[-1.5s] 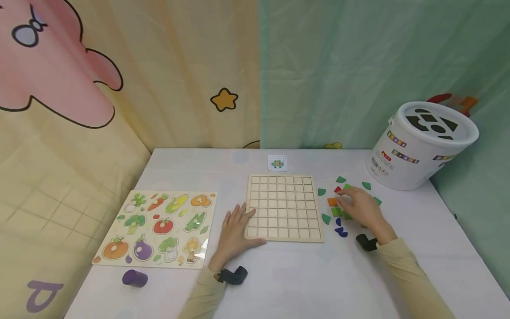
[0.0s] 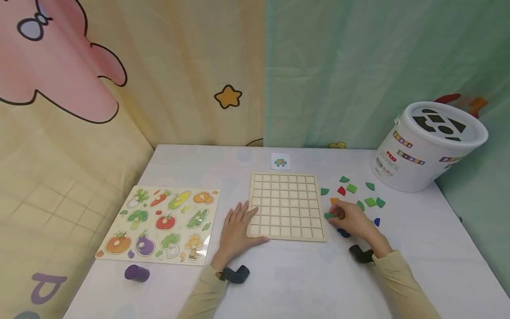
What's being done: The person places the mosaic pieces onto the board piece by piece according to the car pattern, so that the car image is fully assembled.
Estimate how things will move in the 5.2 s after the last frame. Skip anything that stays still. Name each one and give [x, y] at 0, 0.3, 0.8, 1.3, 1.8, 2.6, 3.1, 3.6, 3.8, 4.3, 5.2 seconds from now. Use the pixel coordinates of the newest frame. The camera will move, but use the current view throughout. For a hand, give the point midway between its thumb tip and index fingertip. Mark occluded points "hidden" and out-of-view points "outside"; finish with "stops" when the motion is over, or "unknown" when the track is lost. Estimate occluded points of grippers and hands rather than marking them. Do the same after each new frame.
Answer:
dark green quarter-circle tile: [328, 215] [327, 210] [304, 199] [281, 195] [275, 193] stops
right hand: [329, 219] [327, 212] [301, 201] [281, 196] [275, 192] [276, 193] [286, 192] [334, 186] [349, 185] [353, 191] [352, 192]

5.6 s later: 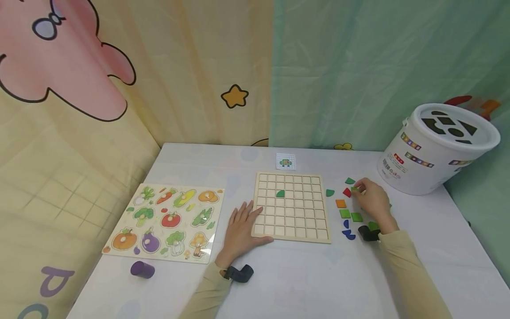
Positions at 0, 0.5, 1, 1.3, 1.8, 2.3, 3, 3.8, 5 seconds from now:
light green square tile: [355, 190] [323, 188] [297, 191] [291, 194] stops
right hand: [355, 191] [323, 189] [298, 192] [292, 194] [290, 193] [291, 193] [292, 193] [326, 188] [330, 192]

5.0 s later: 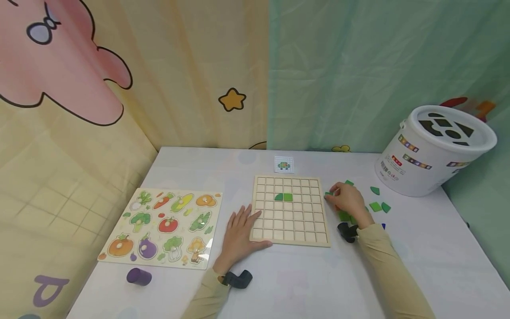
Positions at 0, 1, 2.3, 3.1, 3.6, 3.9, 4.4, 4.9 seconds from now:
dark green quarter-circle tile: [328, 194] [332, 194] [314, 193] [297, 197] stops
right hand: [329, 195] [332, 195] [315, 194] [296, 198] [297, 198] [298, 199] [304, 202] [341, 186]

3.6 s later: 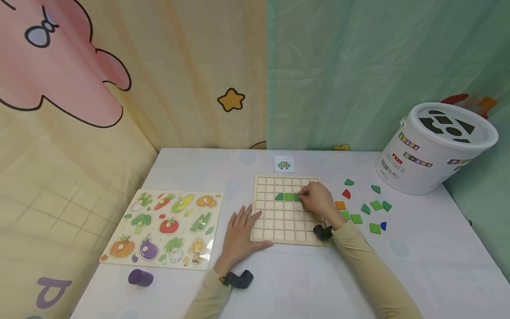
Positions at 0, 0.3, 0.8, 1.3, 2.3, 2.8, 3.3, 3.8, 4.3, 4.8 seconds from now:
dark green quarter-circle tile: [349, 183] [349, 183] [349, 183] [350, 183] [347, 182] [346, 179] [319, 182] [285, 202] [271, 205] [269, 205]
right hand: [298, 197] [298, 198] [304, 201] [342, 185] [348, 185] [344, 180] [316, 184] [285, 203] [271, 204] [268, 203]

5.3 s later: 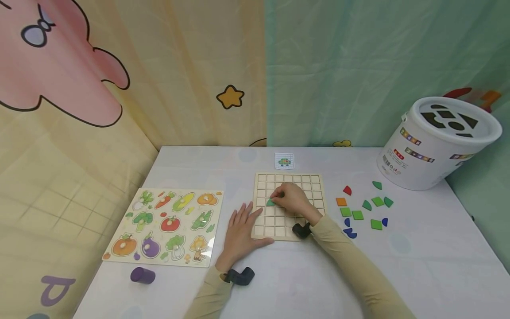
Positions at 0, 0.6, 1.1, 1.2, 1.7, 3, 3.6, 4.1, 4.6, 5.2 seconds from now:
light green square tile: [345, 212] [345, 212] [345, 212] [345, 212] hidden [343, 210] [341, 209] [337, 205] [301, 202] [281, 202]
right hand: [270, 200] [269, 200] [270, 201] [272, 201] [308, 198] [342, 214] [339, 212] [334, 206] [301, 206] [281, 203]

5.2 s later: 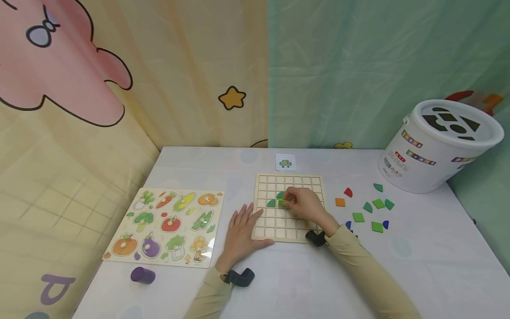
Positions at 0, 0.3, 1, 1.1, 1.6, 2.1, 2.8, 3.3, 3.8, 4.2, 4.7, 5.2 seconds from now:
orange square tile: [340, 202] [340, 202] [340, 202] [340, 202] [340, 202] [340, 202] [341, 205] [323, 201] [295, 205] [290, 204] stops
right hand: [282, 204] [280, 205] [281, 204] [282, 205] [318, 199] [339, 203] [341, 207] [320, 204] [295, 207] [289, 204] [291, 204] [292, 208]

